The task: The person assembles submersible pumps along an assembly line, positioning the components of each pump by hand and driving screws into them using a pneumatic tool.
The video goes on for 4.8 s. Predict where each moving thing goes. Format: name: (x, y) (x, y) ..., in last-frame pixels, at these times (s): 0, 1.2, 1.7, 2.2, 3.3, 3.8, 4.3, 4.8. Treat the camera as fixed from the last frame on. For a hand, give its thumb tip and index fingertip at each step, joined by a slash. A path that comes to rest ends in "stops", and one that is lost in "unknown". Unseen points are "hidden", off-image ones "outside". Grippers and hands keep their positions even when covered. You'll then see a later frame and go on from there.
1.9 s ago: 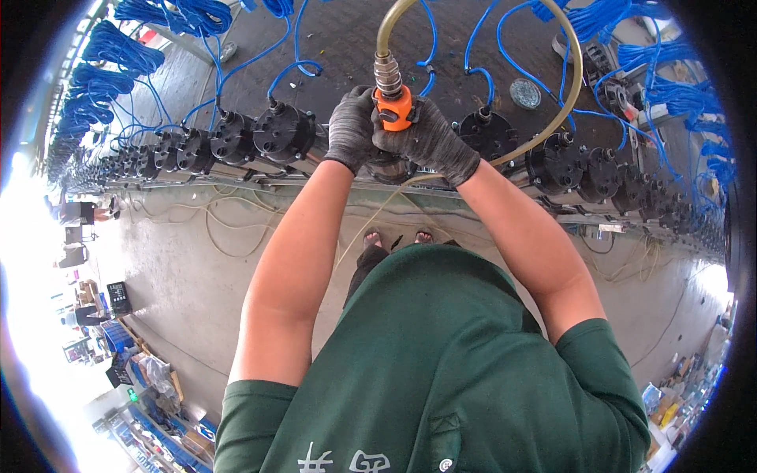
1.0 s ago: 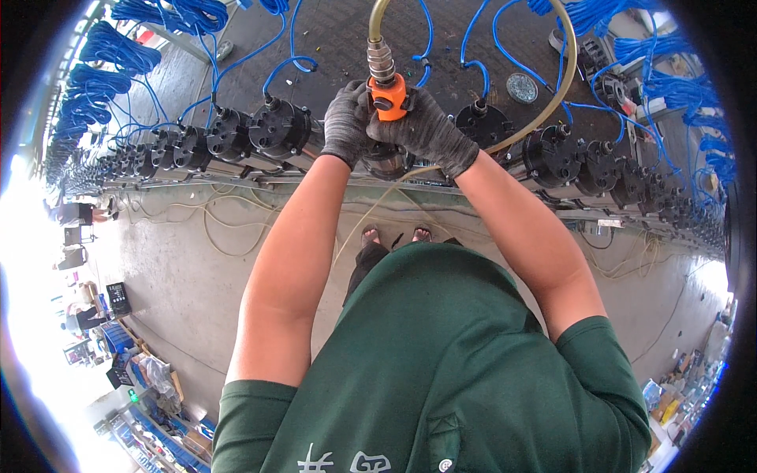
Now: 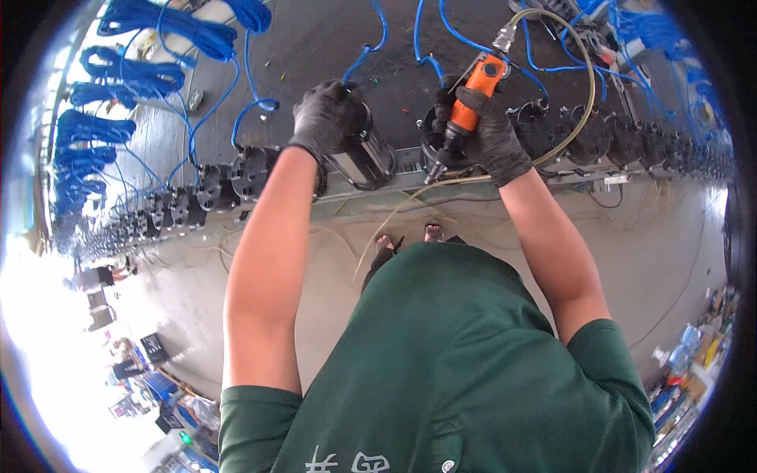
orange pneumatic screwdriver: (472, 101) (470, 96) (468, 96) (467, 93) (478, 98) (466, 100) (295, 114) (297, 131)
black and steel submersible pump: (355, 144) (332, 127) (346, 141) (347, 174) (356, 124) (357, 165) stops
left hand: (345, 104)/(341, 94) (319, 70)/(328, 71) (332, 107)/(344, 93) (346, 156)/(326, 150) (340, 74)/(338, 81) (361, 131)/(353, 126) (354, 172)/(342, 150) (357, 171)/(349, 150)
right hand: (457, 95)/(441, 85) (467, 89)/(444, 85) (467, 89)/(449, 87) (461, 89)/(449, 88) (476, 99)/(463, 88) (453, 109)/(450, 73) (277, 129)/(283, 91) (284, 156)/(279, 128)

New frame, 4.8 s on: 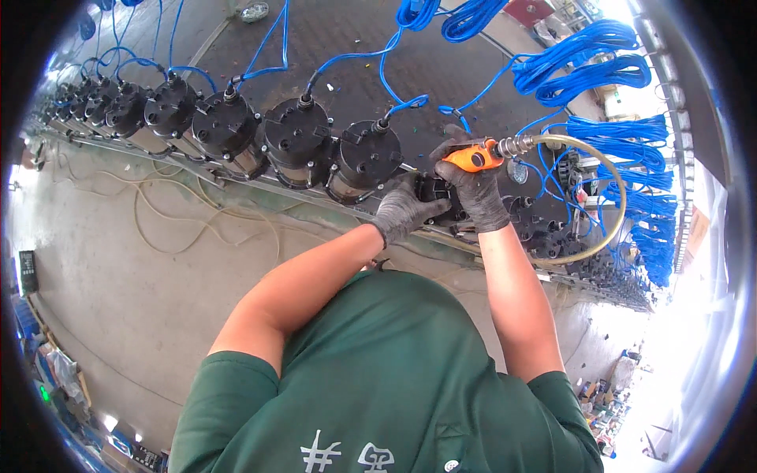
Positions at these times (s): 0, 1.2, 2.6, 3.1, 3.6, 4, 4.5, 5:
orange pneumatic screwdriver: (471, 158) (482, 218) (505, 205) (494, 195) (505, 194) (475, 196) (552, 211) (573, 233)
black and steel submersible pump: (439, 196) (440, 192) (429, 194) (420, 191) (406, 189) (386, 191) (427, 195) (433, 187)
left hand: (444, 206)/(424, 179) (444, 202)/(429, 183) (425, 196)/(408, 170) (416, 187)/(410, 167) (406, 181)/(400, 164) (385, 176)/(376, 162) (443, 190)/(434, 158) (452, 187)/(457, 160)
right hand: (437, 164)/(447, 139) (451, 213)/(456, 192) (489, 204)/(494, 185) (470, 199)/(479, 184) (489, 205)/(491, 181) (465, 219)/(464, 203) (544, 227)/(539, 197) (572, 236)/(568, 217)

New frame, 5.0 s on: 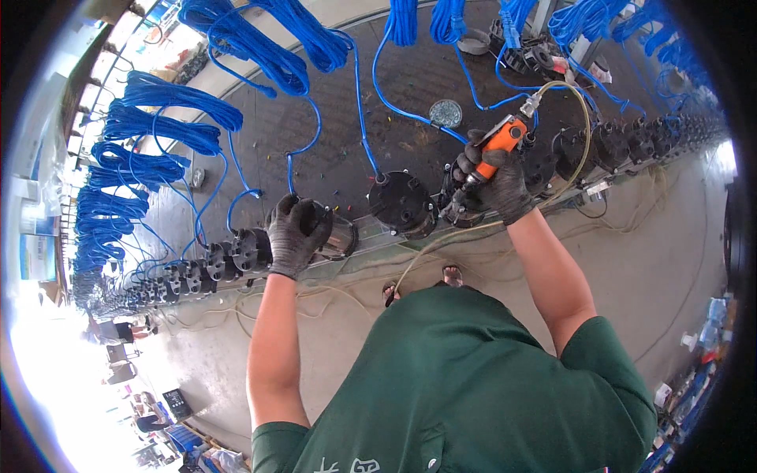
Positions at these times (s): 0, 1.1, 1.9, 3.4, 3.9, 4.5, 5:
orange pneumatic screwdriver: (494, 151) (490, 157) (454, 176) (444, 180) (381, 157) (363, 149) (362, 145)
left hand: (324, 223)/(309, 202) (438, 259)/(441, 250) (449, 222)/(449, 216) (394, 223)/(392, 215) (401, 211)/(401, 200) (401, 208)/(402, 201) (401, 221)/(399, 206)
right hand: (491, 158)/(472, 138) (485, 162)/(466, 140) (431, 198)/(422, 166) (421, 201)/(422, 197) (361, 176)/(367, 166) (348, 180)/(346, 155) (350, 174)/(346, 153)

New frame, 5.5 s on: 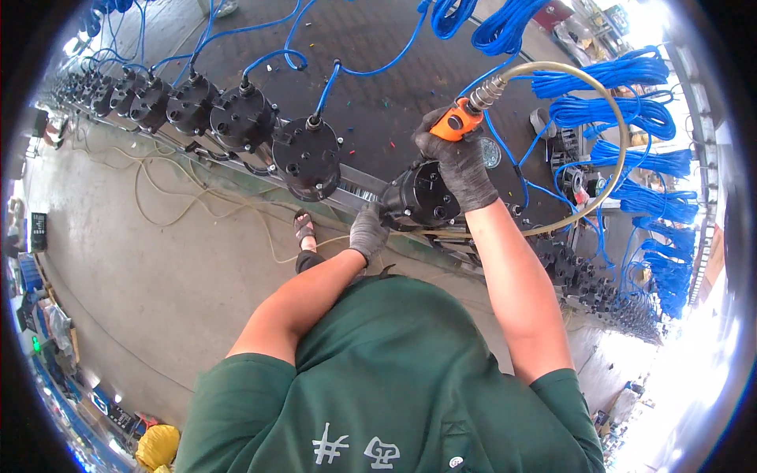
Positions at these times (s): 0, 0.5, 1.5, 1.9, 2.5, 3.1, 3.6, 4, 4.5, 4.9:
orange pneumatic screwdriver: (454, 123) (453, 119) (528, 223) (494, 219) (490, 212) (434, 183) (433, 180) (420, 173) (424, 174) (536, 228)
black and steel submersible pump: (422, 195) (420, 193) (424, 193) (417, 190) (413, 189) (408, 200) (422, 201) (426, 191) (428, 194) (444, 201)
left hand: (384, 221)/(383, 209) (386, 219)/(381, 211) (381, 216)/(378, 209) (380, 215)/(375, 208) (378, 216)/(376, 207) (379, 215)/(377, 207) (394, 216)/(386, 205) (398, 214)/(392, 194) (400, 217)/(394, 193) (434, 207)/(442, 171)
right hand: (418, 139)/(427, 117) (416, 137)/(423, 119) (497, 224)/(509, 187) (461, 224)/(469, 205) (457, 225)/(461, 193) (401, 205)/(409, 179) (401, 201)/(403, 172) (394, 194)/(400, 172) (397, 197)/(399, 167) (524, 230)/(520, 202)

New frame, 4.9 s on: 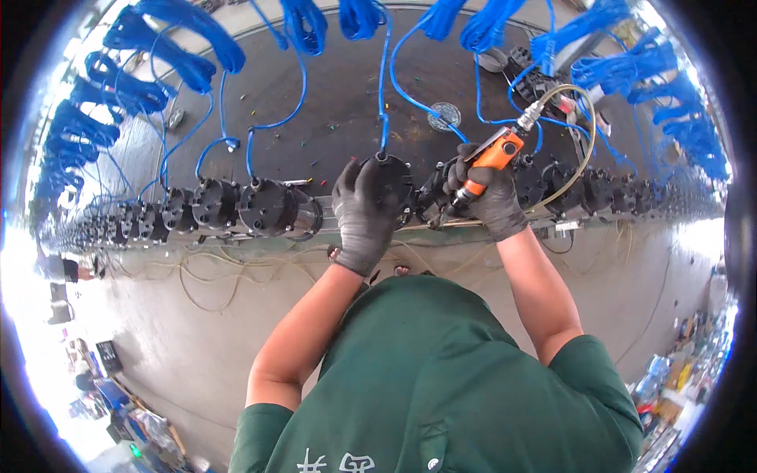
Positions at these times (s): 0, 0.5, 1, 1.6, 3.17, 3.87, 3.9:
orange pneumatic screwdriver: (487, 166) (488, 160) (489, 165) (448, 161) (392, 147) (392, 154) (393, 154)
black and steel submersible pump: (383, 190) (380, 184) (373, 190) (373, 190) (376, 209) stops
left hand: (390, 198)/(375, 164) (393, 169)/(391, 154) (402, 233)/(410, 223) (411, 204)/(413, 199) (377, 174)/(375, 156) stops
right hand: (473, 175)/(459, 150) (479, 167)/(462, 150) (477, 176)/(461, 153) (417, 183)/(420, 149) (373, 180)/(375, 162) stops

